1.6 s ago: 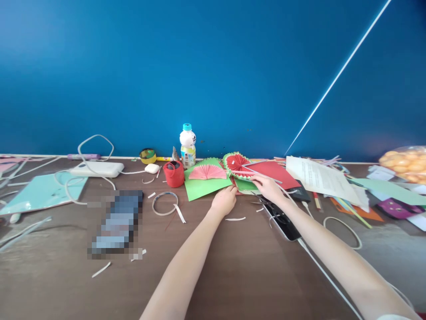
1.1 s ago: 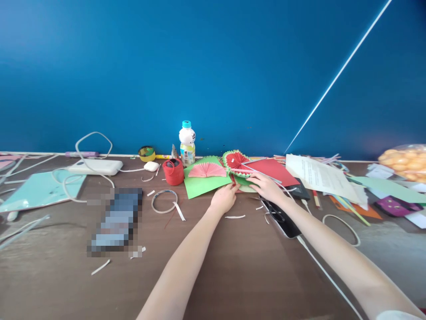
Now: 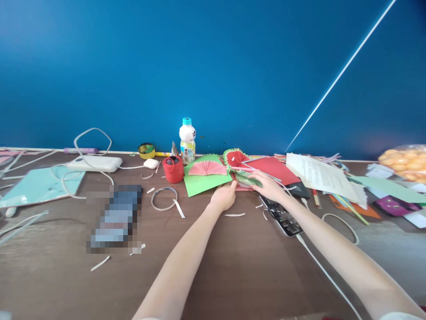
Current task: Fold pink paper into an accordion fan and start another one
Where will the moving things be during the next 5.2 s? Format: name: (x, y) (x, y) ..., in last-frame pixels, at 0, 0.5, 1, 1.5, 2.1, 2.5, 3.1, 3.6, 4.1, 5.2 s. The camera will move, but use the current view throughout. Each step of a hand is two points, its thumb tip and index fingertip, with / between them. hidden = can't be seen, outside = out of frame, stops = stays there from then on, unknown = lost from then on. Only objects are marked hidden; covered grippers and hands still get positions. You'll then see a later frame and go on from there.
pink paper sheet: hidden hidden hidden hidden (247, 182) (248, 179) (246, 178) (250, 175) (228, 187) (204, 227)
left hand: (232, 191)/(238, 183) (233, 192)/(238, 190) (233, 192)/(239, 191) (232, 192)/(240, 186) (232, 193)/(239, 189) (233, 193)/(239, 191) (235, 193)/(242, 185) (237, 194)/(242, 186) (225, 181)/(232, 185) (186, 216)/(189, 207)
right hand: (250, 184)/(246, 180) (254, 181)/(249, 178) (258, 180)/(252, 185) (250, 185)/(242, 175) (254, 179)/(246, 177) (256, 176)/(249, 174) (249, 180)/(247, 183) (256, 172)/(258, 176) (248, 201)/(236, 198) (244, 209)/(236, 207)

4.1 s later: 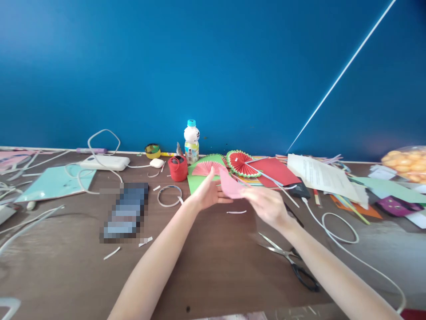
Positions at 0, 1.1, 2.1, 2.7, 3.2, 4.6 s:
pink paper sheet: (230, 184) (208, 222) (213, 219) stops
left hand: (227, 179)/(235, 183) (191, 211)/(193, 203) (203, 246)/(197, 253) (201, 241)/(199, 248) (201, 246)/(197, 250) (197, 251)/(189, 251)
right hand: (249, 197)/(238, 194) (246, 206)/(238, 203) (229, 248)/(226, 245) (232, 236)/(238, 241) (232, 243)/(241, 246) (231, 245)/(242, 242)

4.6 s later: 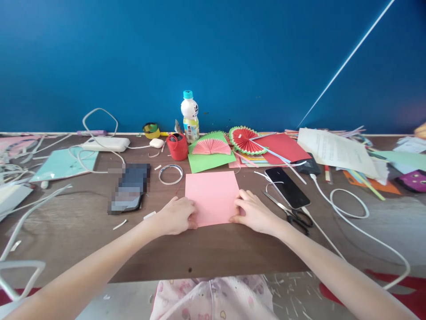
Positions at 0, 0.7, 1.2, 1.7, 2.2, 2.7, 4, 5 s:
pink paper sheet: (212, 198) (215, 198) (216, 191) (218, 194) (217, 192) (221, 142) (214, 174) (213, 174)
left hand: (197, 224)/(189, 224) (184, 221)/(202, 215) (200, 228)/(210, 220) (186, 234)/(206, 222) (206, 218)/(203, 223) (199, 150)/(202, 154) (201, 192)/(202, 196) (200, 193)/(194, 192)
right hand: (229, 219)/(240, 216) (243, 219)/(252, 215) (222, 233)/(210, 218) (254, 234)/(240, 221) (231, 216)/(230, 218) (254, 149)/(239, 148) (228, 191)/(232, 195) (228, 192)/(236, 191)

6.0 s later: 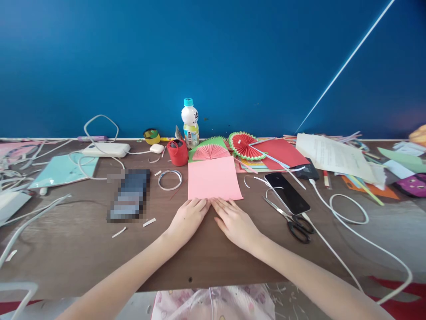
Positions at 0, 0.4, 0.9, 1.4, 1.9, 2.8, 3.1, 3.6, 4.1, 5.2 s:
left hand: (200, 212)/(209, 205) (193, 213)/(205, 205) (195, 202)/(194, 207) (194, 198)/(193, 203) (193, 196)/(194, 199) (200, 210)/(210, 204) (209, 215)/(210, 198) (209, 217)/(210, 199) (197, 201)/(199, 203) (193, 197)/(209, 194)
right hand: (216, 218)/(208, 204) (243, 207)/(233, 202) (234, 200)/(237, 205) (234, 196)/(237, 203) (234, 195)/(238, 200) (234, 196)/(229, 192) (235, 195)/(227, 193) (229, 210)/(221, 199) (236, 200)/(235, 202) (235, 193)/(231, 188)

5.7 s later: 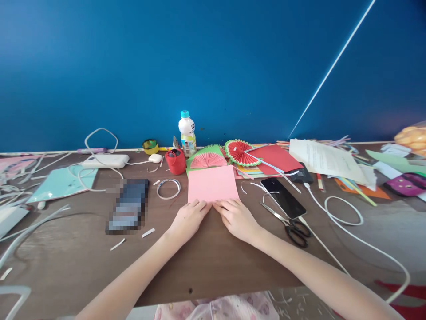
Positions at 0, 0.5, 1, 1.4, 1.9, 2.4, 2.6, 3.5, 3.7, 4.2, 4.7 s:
left hand: (201, 213)/(211, 207) (194, 213)/(203, 208) (194, 201)/(195, 205) (192, 199)/(194, 201) (198, 204)/(203, 205) (197, 198)/(198, 200) (196, 196)/(198, 198) stops
right hand: (223, 214)/(211, 206) (243, 209)/(233, 208) (232, 203)/(233, 205) (232, 198)/(235, 201) (232, 199)/(225, 203) (229, 197)/(229, 200) (229, 196)/(230, 197) (230, 193)/(229, 197) (229, 193)/(230, 194) (229, 195)/(229, 197) (228, 193)/(231, 193)

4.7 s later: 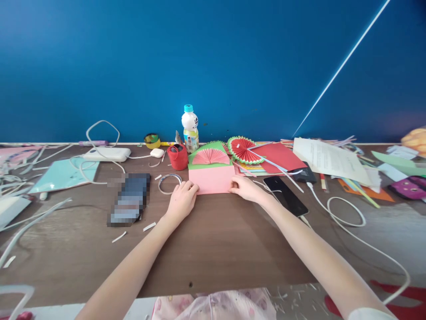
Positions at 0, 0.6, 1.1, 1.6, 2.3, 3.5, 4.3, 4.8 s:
left hand: (195, 191)/(196, 194) (195, 192)/(195, 195) (196, 194)/(205, 192) (207, 204)/(208, 192) (200, 200)/(204, 196) (189, 195)/(191, 198) (190, 190)/(192, 192) (191, 192)/(191, 195)
right hand: (230, 190)/(233, 190) (232, 190)/(233, 192) (230, 188)/(230, 185) (218, 203)/(206, 192) (234, 196)/(227, 195) (230, 189)/(234, 191) (232, 189)/(235, 189) (232, 190)/(235, 193)

